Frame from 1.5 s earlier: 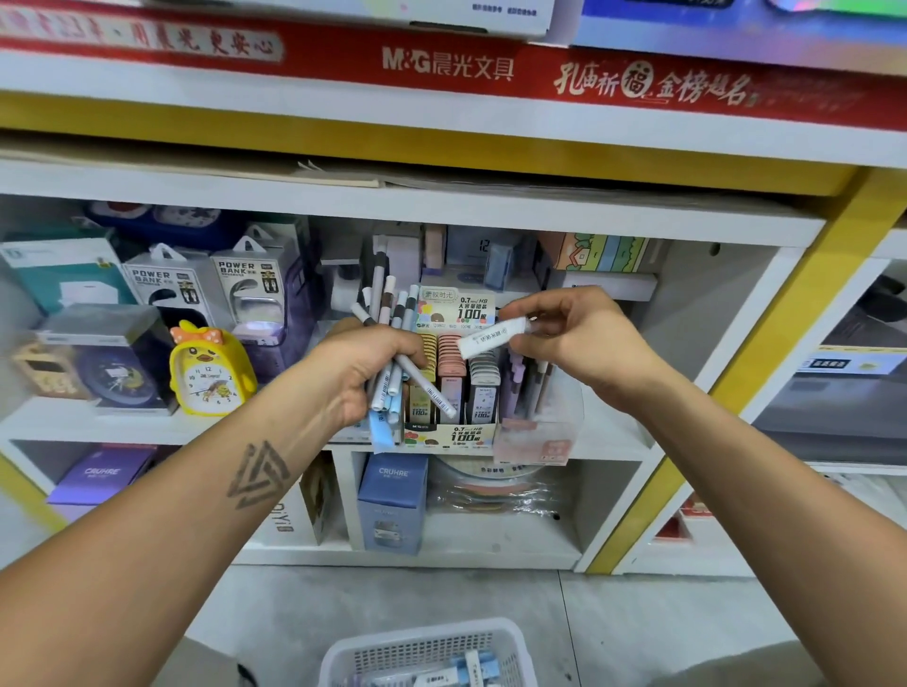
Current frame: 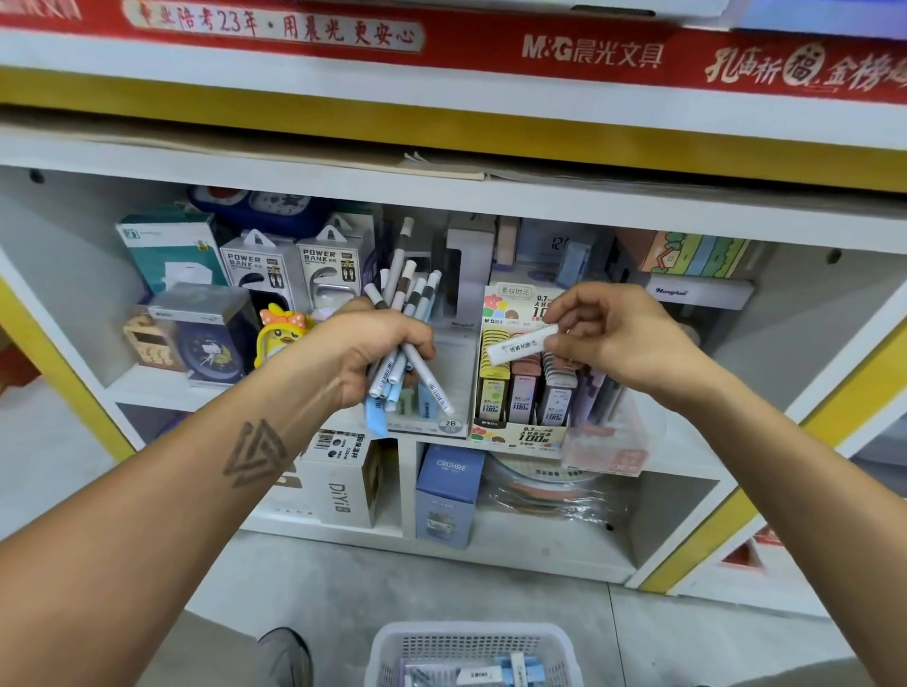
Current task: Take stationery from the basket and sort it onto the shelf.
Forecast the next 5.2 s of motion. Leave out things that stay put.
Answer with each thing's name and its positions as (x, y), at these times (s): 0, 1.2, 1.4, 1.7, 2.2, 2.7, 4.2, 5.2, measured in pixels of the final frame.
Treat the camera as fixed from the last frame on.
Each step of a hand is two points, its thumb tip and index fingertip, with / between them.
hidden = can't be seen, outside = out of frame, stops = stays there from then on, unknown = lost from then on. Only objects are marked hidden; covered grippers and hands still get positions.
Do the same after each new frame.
white eraser: (522, 344) (421, 310) (403, 317) (406, 326) hidden hidden hidden hidden
bunch of pens: (401, 329) (311, 351) (303, 349) (305, 351) (356, 345) (496, 347) (547, 368) (566, 371)
pale lilac pen: (424, 374) (333, 394) (331, 396) (335, 394) (387, 381) (551, 371) (602, 391) hidden
blue eraser: (376, 416) (282, 441) (278, 440) (282, 439) (337, 429) (487, 434) (523, 455) (541, 462)
left hand: (423, 359)/(413, 337) (333, 382)/(319, 357) (327, 380)/(315, 357) (330, 379)/(318, 354) (395, 361)/(386, 349) (569, 324)/(537, 350) (595, 383)/(574, 375) (616, 371)/(604, 381)
right hand: (542, 343)/(541, 326) (438, 299)/(433, 290) (420, 304)/(411, 303) (418, 320)/(405, 318) (387, 311)/(401, 317) (525, 375)/(526, 321) (610, 370)/(637, 368) (666, 316)/(662, 314)

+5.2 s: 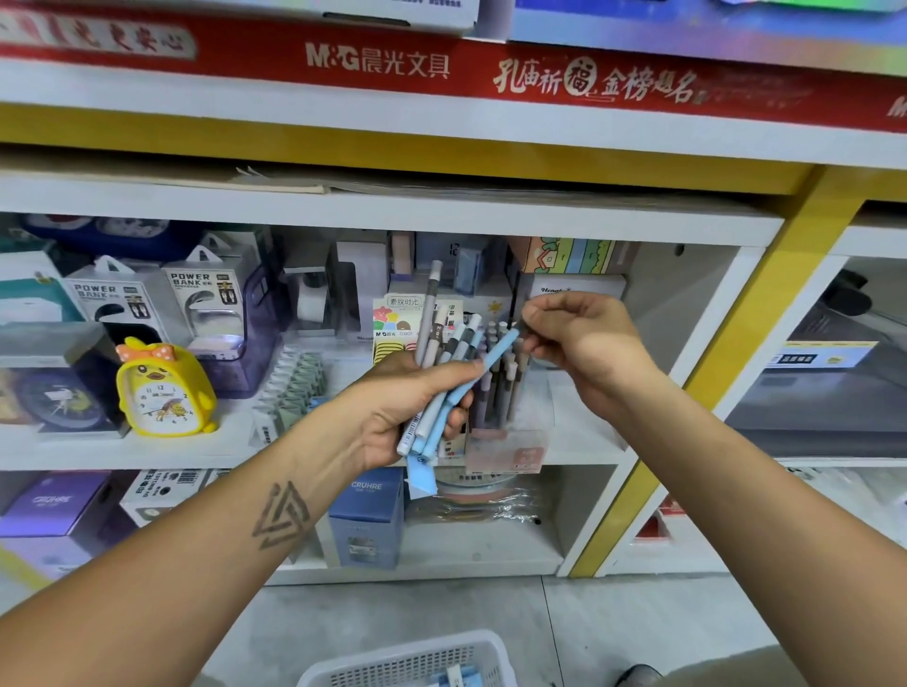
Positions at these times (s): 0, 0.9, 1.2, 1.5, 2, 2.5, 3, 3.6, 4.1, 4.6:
bunch of pens: (441, 380) (453, 385) (456, 385) (462, 383) (446, 387) (463, 388) (446, 394) (439, 385) (431, 379) (353, 339)
light blue pen: (479, 368) (526, 381) hidden hidden hidden hidden hidden hidden hidden hidden
light blue pen: hidden hidden hidden (499, 390) (530, 383) hidden hidden hidden hidden hidden
light blue pen: hidden hidden hidden hidden hidden (478, 404) (549, 366) (528, 396) (526, 398) hidden
blue eraser: (421, 476) (439, 478) (441, 481) (453, 478) (435, 481) (445, 483) (437, 482) (441, 467) (442, 457) (402, 406)
left hand: (485, 374)/(480, 385) (489, 390)/(490, 395) (495, 389)/(497, 395) (502, 383)/(507, 398) (485, 392)/(480, 400) (507, 388)/(503, 399) (489, 389)/(488, 400) (478, 371)/(478, 382) (468, 357)/(467, 368) (379, 313)/(387, 324)
right hand: (535, 315)/(530, 313) (539, 356)/(538, 355) (520, 333)/(514, 337) (520, 335)/(522, 330) (535, 353)/(547, 345) (515, 331)/(514, 331) (567, 322)/(568, 310) (531, 369)/(534, 364) (540, 368)/(531, 363) (411, 419)/(420, 394)

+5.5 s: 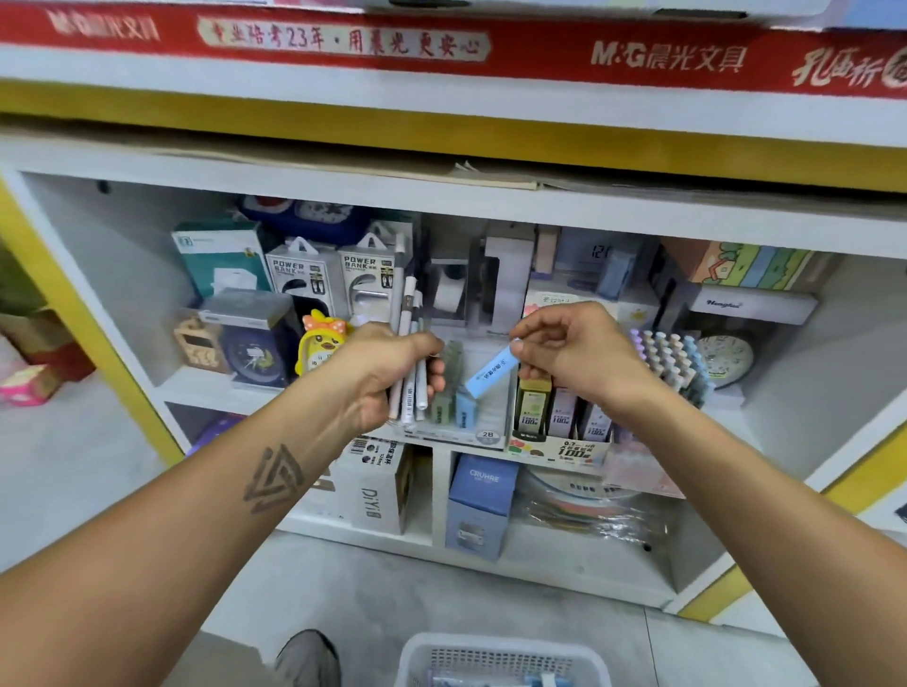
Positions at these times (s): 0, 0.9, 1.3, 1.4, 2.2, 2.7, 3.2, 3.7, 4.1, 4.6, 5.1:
bunch of pens: (408, 354) (383, 366) (422, 376) (448, 380) (586, 401) (596, 399) (596, 404) (593, 405) (613, 407) (582, 409) (606, 414)
blue eraser: (490, 373) (467, 385) hidden hidden hidden hidden hidden hidden hidden hidden hidden
taupe gray pen: hidden hidden (434, 300) (468, 309) (658, 384) (691, 400) (673, 417) (658, 413) hidden hidden hidden
light gray pen: hidden hidden hidden hidden hidden hidden hidden hidden (619, 419) (694, 383) (700, 397)
left hand: (439, 349)/(438, 359) (416, 370)/(412, 373) (467, 384)/(456, 386) (488, 396)/(476, 397) (639, 409)/(628, 399) (642, 394)/(637, 397) (639, 402)/(635, 406) (641, 406)/(636, 406) (674, 402)/(676, 404) (631, 396)/(631, 406) (642, 408)/(650, 408)
right hand: (517, 350)/(514, 343) (486, 373)/(481, 384) (483, 321)/(471, 307) (502, 293)/(492, 282) (713, 324)/(715, 317) (722, 355)/(729, 349) (683, 391)/(691, 395) (697, 379)/(660, 355) (664, 359)/(656, 352) (748, 332)/(747, 317) (726, 362)/(732, 349)

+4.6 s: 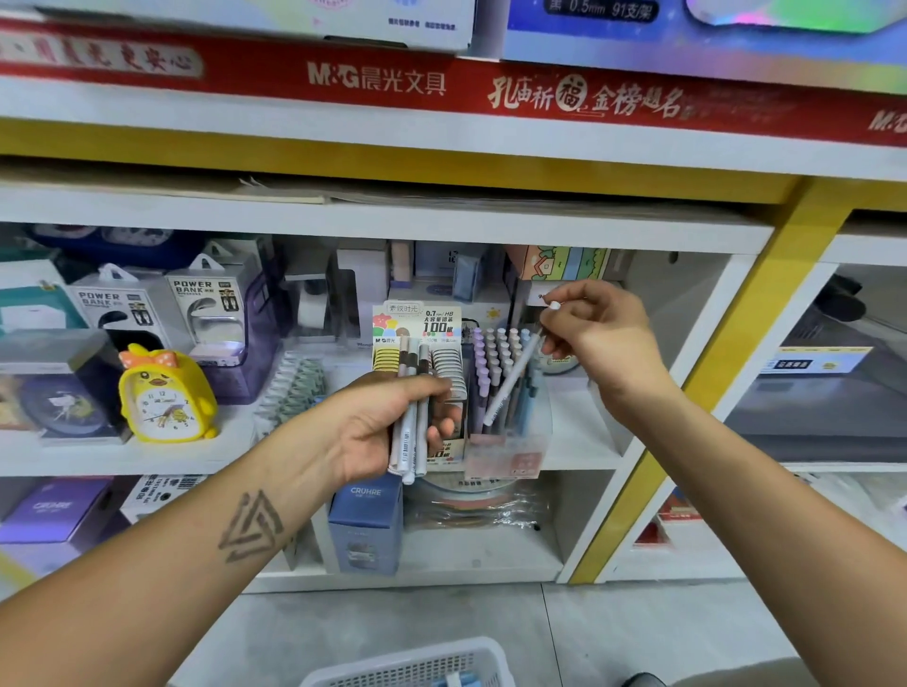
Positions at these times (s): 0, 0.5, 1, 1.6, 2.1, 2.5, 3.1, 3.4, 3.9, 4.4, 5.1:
bunch of pens: (412, 411) (436, 413) (431, 417) (433, 420) (436, 422) (447, 425) (422, 424) (430, 426) (452, 423) (430, 419) (459, 425)
light gray pen: (516, 371) (520, 384) (507, 402) (519, 399) (508, 409) hidden hidden hidden hidden hidden hidden
light gray pen: hidden hidden hidden hidden hidden (471, 429) (496, 404) (495, 413) hidden hidden hidden
light gray pen: hidden hidden hidden hidden hidden hidden hidden hidden (472, 433) (514, 405) hidden
pencil lead refill case: hidden hidden hidden hidden hidden hidden hidden (413, 431) (435, 429) (414, 425) (436, 426)
left hand: (456, 392)/(456, 401) (465, 402)/(474, 401) (465, 406)/(472, 404) (464, 410)/(473, 406) (466, 414)/(476, 412) (487, 418)/(498, 413) (449, 406)/(456, 404) (457, 412)/(469, 408) (482, 419)/(496, 415) (448, 406)/(460, 404) (480, 422)/(491, 412)
right hand: (551, 320)/(550, 307) (539, 349)/(537, 337) (519, 375)/(515, 364) (537, 372)/(535, 368) (517, 387)/(511, 385) (492, 366)/(491, 358) (507, 375)/(502, 370) (499, 391)/(492, 389) (501, 359)/(501, 351) (520, 378)/(511, 366) (500, 365)/(495, 354)

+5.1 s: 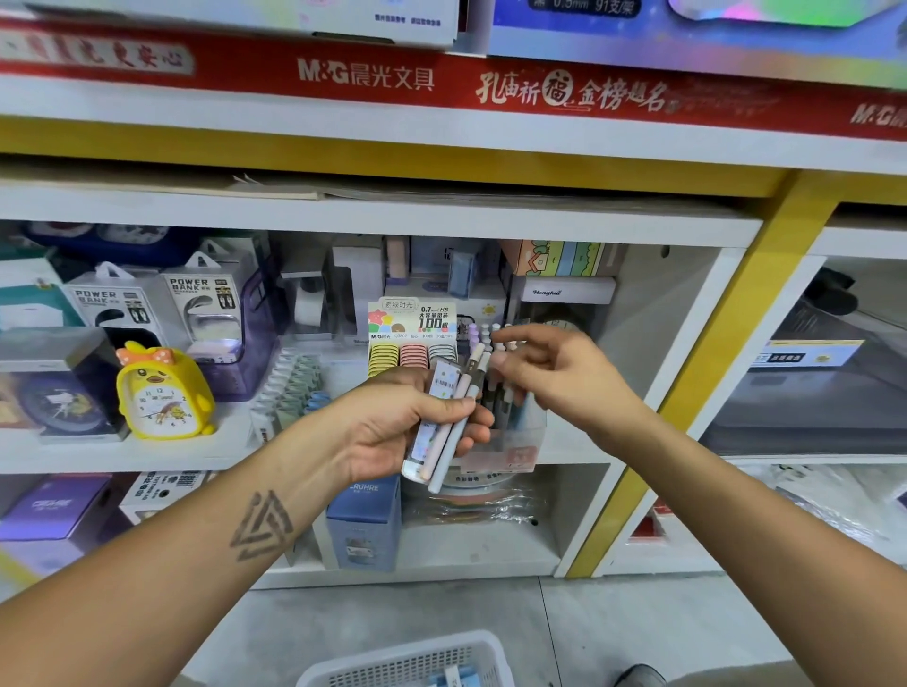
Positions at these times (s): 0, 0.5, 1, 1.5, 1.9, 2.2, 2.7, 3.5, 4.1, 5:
light gray pen: (458, 425) (530, 379) (517, 377) (529, 378) (543, 385) (525, 390) (508, 370) (494, 402) hidden hidden
pale pink pen: hidden (429, 405) (435, 407) (433, 409) (444, 406) (448, 408) (442, 411) (452, 410) (536, 377) (514, 401)
pencil lead refill case: (431, 419) (412, 409) (416, 411) (415, 413) (423, 417) (426, 417) (421, 418) (428, 416) (420, 410) (432, 416)
left hand: (475, 415)/(485, 405) (455, 390)/(456, 384) (461, 398)/(462, 388) (461, 402)/(462, 392) (456, 399)/(464, 395) (459, 401)/(468, 395) (454, 402)/(462, 396) (461, 404)/(474, 395) (448, 377)/(464, 389) (456, 387)/(478, 400)
right hand: (494, 359)/(490, 348) (552, 322)/(550, 309) (544, 329)/(541, 317) (548, 328)/(544, 318) (556, 347)/(557, 341) (541, 361)/(538, 351) (541, 319)/(537, 308) (490, 370)/(481, 355) (553, 326)/(553, 312) (525, 373)/(516, 368)

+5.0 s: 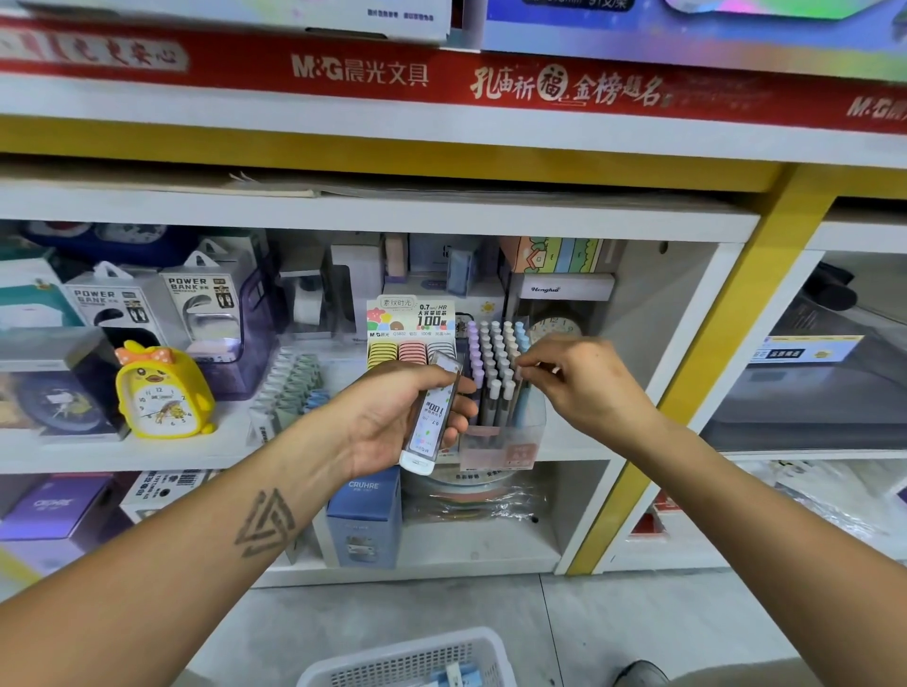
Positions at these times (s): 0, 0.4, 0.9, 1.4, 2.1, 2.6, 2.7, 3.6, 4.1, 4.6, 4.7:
pencil lead refill case: (431, 414) (442, 418) (392, 353) (421, 370) (440, 412) (438, 426) (437, 430) hidden hidden hidden hidden
left hand: (455, 384)/(477, 397) (464, 404)/(488, 400) (394, 328)/(412, 318) (375, 397)/(377, 364) (378, 430)/(412, 368) (361, 481)/(381, 463) (352, 553)/(370, 535) outside outside outside outside
right hand: (524, 370)/(515, 365) (486, 361)/(480, 347) (409, 370)/(418, 349) (451, 334)/(445, 326) (460, 402)/(458, 406) (424, 479)/(408, 483) (422, 550)/(402, 556) outside/(456, 667) outside/(446, 684) outside outside

